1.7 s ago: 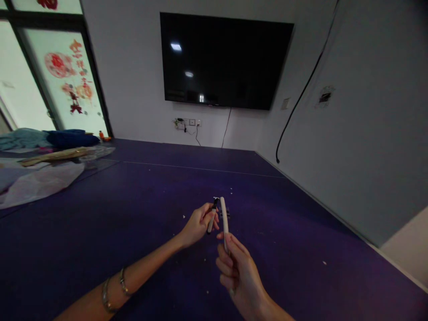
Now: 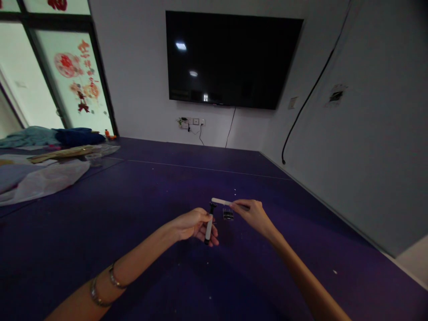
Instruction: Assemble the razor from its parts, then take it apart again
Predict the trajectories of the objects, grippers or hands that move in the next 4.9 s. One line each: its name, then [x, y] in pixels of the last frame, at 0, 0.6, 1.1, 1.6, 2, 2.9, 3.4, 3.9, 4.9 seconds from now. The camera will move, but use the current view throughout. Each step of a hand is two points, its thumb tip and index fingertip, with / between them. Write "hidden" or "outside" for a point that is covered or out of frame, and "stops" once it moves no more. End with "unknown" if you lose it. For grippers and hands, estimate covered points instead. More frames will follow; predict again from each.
grey and black razor handle: [209, 226] [213, 232] [213, 232] [212, 231] [214, 234] [205, 210] [201, 203] [206, 211] [209, 216]
white toothbrush: [231, 204] [234, 205] [233, 209] [236, 209] [233, 210] [241, 195] [233, 220] [220, 235] [220, 234]
left hand: [216, 217]/[214, 221] [219, 222]/[217, 225] [218, 221]/[217, 224] [218, 221]/[217, 224] [218, 223]/[218, 227] [210, 203]/[210, 205] [205, 195]/[205, 197] [213, 204]/[211, 206] [215, 208]/[213, 211]
right hand: [232, 204]/[230, 210] [234, 206]/[231, 210] [235, 208]/[232, 213] [236, 209]/[233, 213] [236, 210]/[232, 213] [243, 200]/[238, 197] [232, 211]/[234, 219] [220, 225]/[223, 228] [231, 213]/[227, 212]

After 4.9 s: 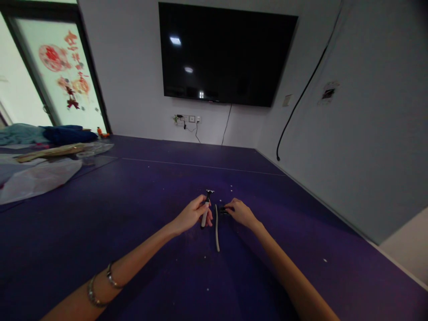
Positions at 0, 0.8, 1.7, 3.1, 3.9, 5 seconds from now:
black razor blade cartridge: [225, 209] [224, 204] [221, 195] [216, 199] [216, 198] [212, 189]
left hand: [211, 204]/[209, 207] [212, 205]/[209, 208] [218, 218]/[216, 213] [219, 221]/[216, 220] [221, 221]/[218, 219] [212, 205]/[208, 201]
right hand: [228, 209]/[224, 208] [228, 204]/[224, 205] [227, 200]/[224, 196] [224, 201]/[221, 200] [226, 200]/[227, 201] [231, 188]/[230, 186]

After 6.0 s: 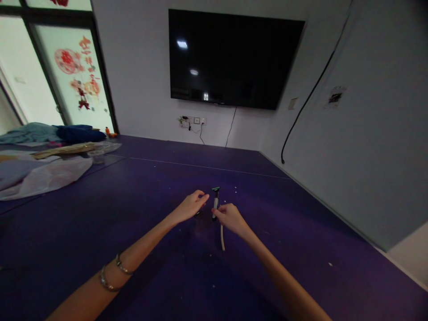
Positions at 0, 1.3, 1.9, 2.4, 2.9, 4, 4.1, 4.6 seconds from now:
grey and black razor handle: [215, 204] [215, 223] stops
black razor blade cartridge: [216, 189] [213, 207] [213, 207] hidden hidden hidden hidden hidden
black razor blade cartridge: [197, 213] [198, 213] [198, 214] [213, 207] [216, 208] [216, 204] [215, 201] [217, 200]
left hand: [209, 196]/[208, 199] [197, 216]/[196, 216] [195, 217]/[195, 215] [208, 210]/[209, 209] [214, 211]/[215, 209] [214, 206]/[215, 206] stops
right hand: [213, 210]/[218, 222] [220, 216]/[225, 224] [236, 207]/[238, 215] [221, 208]/[220, 205] [219, 209]/[219, 208] [222, 208]/[217, 203] [221, 208]/[217, 203] [224, 202]/[221, 200]

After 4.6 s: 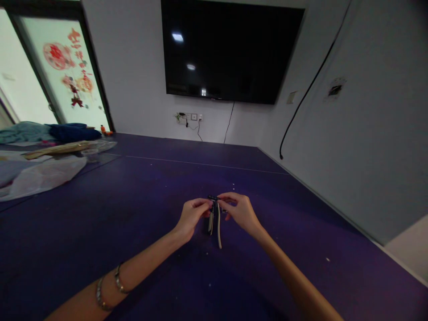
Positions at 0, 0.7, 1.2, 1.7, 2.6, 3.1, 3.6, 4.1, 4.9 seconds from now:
black razor blade cartridge: [213, 198] [230, 204] stops
left hand: [212, 203]/[212, 204] [225, 213]/[228, 202] [224, 213]/[227, 202] [224, 213]/[227, 203] [224, 214]/[228, 210] [224, 216]/[228, 212] [225, 216]/[228, 212] [225, 216]/[229, 207] [215, 222]/[207, 223]
right hand: [220, 200]/[218, 198] [234, 204]/[231, 202] [231, 205]/[227, 204] [232, 206]/[228, 204] [233, 208]/[229, 208] [235, 207]/[230, 207] [235, 207]/[231, 206] [235, 206]/[231, 206] [237, 206]/[234, 205]

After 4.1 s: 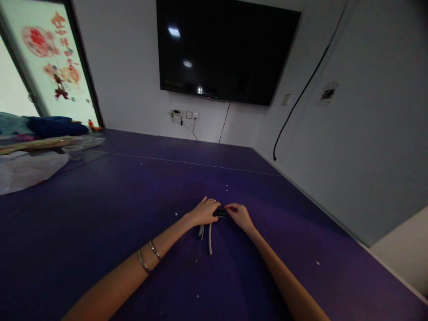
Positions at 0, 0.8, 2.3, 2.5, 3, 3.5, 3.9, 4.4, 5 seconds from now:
grey and black razor handle: [201, 229] [202, 223] [217, 209] [232, 210] [280, 229] stops
white toothbrush: [209, 232] [209, 232] [209, 232] [209, 232] [209, 232] [211, 226] [231, 219] [261, 213] [293, 231]
black razor blade cartridge: hidden [203, 207] [217, 192] [231, 191] [272, 211] stops
left hand: [217, 218]/[222, 209] [206, 225]/[198, 227] [218, 217]/[213, 222] [224, 221]/[217, 226] [215, 231]/[208, 234] [210, 227]/[206, 230] [228, 222]/[222, 224] [239, 223]/[231, 219] [218, 216]/[216, 200]
right hand: [228, 208]/[223, 208] [230, 207]/[226, 207] [217, 208]/[217, 207] [233, 204]/[230, 205] [277, 221]/[275, 223] [276, 220]/[275, 225] [245, 208]/[241, 205] [261, 206]/[257, 205] [290, 223]/[287, 226]

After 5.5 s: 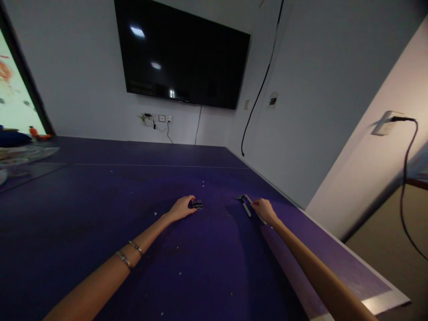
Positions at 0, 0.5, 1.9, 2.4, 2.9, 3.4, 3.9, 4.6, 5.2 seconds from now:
clear plastic blade cartridge tray: [197, 204] [213, 207] [260, 205] stops
left hand: [196, 209]/[196, 200] [211, 212]/[211, 199] [191, 212]/[191, 209] unknown
right hand: [253, 204]/[252, 206] [228, 211]/[227, 186] [262, 210]/[257, 192] [263, 210]/[256, 192] [264, 209]/[255, 192] [236, 202]/[229, 191] [216, 215]/[213, 208] stops

